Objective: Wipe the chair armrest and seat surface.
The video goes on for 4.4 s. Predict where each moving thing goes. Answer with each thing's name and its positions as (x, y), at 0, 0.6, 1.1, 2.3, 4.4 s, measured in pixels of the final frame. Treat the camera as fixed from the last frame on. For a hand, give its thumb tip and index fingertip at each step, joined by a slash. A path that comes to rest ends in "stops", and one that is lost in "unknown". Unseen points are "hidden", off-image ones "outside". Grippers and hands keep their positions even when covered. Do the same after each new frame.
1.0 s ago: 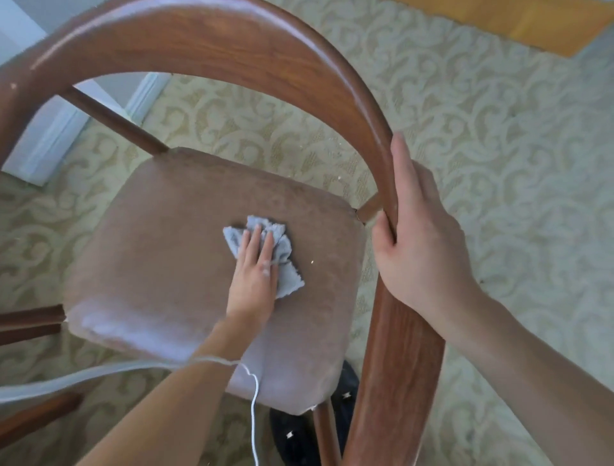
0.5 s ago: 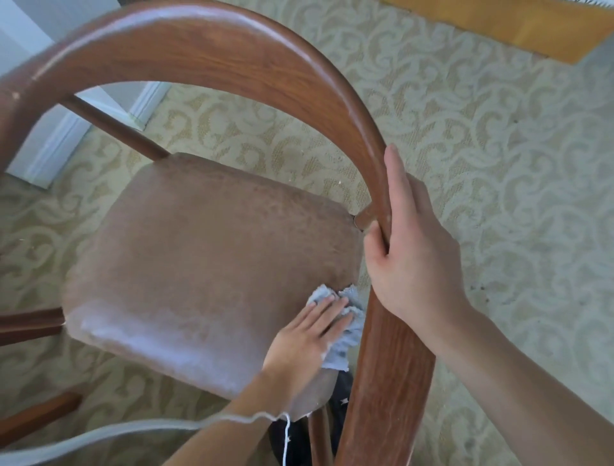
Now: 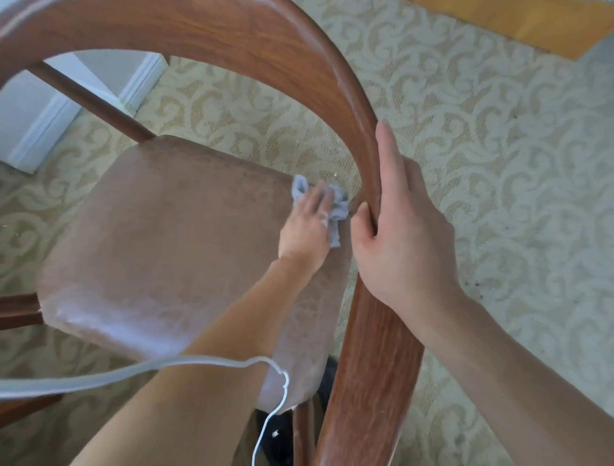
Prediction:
gray cleaning cloth: (321, 206) (229, 265) (234, 340) (213, 316) (285, 377)
left hand: (328, 216)/(326, 182) (234, 276)/(239, 254) (231, 372)/(236, 332) (217, 344)/(205, 310) (279, 388)/(292, 358)
right hand: (361, 206)/(385, 122) (365, 203)/(392, 125) (364, 203)/(390, 123) (369, 200)/(397, 120) (322, 300)/(320, 299)

